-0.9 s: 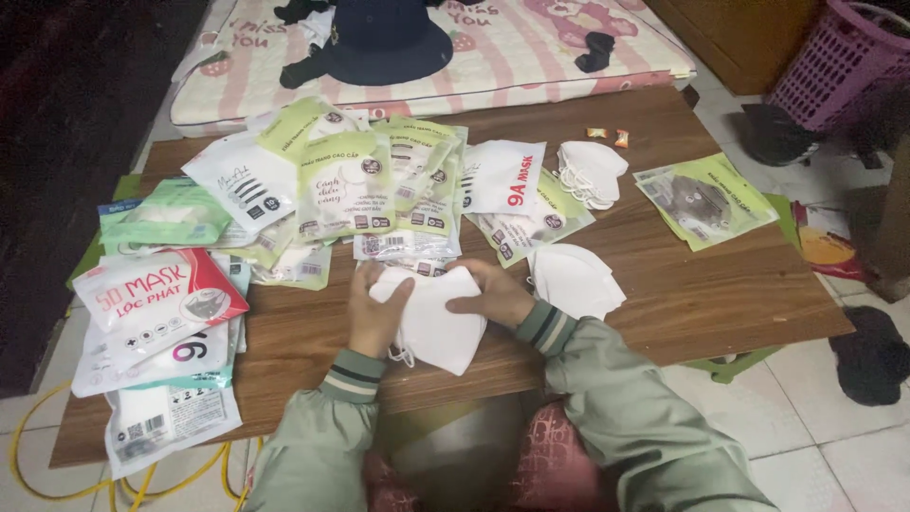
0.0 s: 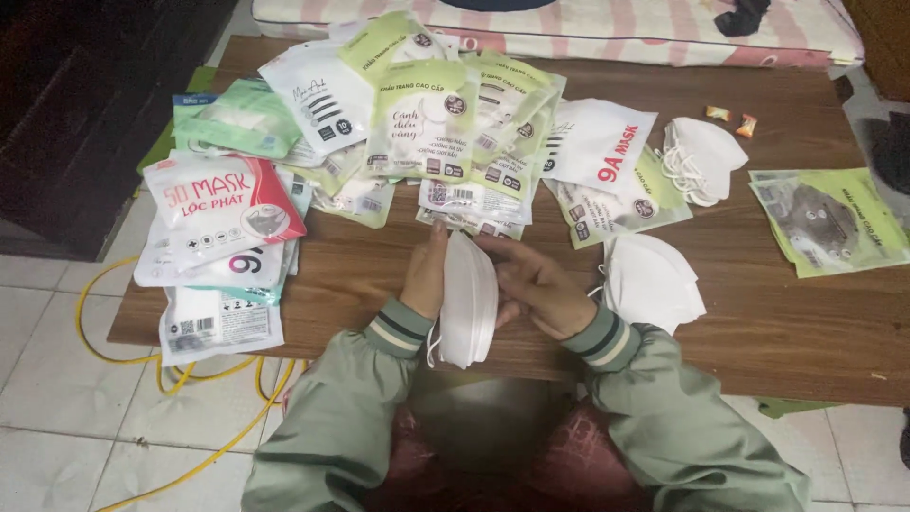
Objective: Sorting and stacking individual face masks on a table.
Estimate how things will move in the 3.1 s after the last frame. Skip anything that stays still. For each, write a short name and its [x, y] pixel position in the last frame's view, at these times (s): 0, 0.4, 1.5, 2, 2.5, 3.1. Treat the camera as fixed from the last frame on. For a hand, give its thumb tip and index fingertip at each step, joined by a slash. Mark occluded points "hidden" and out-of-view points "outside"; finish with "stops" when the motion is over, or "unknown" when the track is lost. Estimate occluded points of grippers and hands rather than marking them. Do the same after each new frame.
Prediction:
right hand: [499, 275]/[480, 235] [502, 283]/[487, 237] [493, 282]/[480, 255] [496, 282]/[485, 257] stops

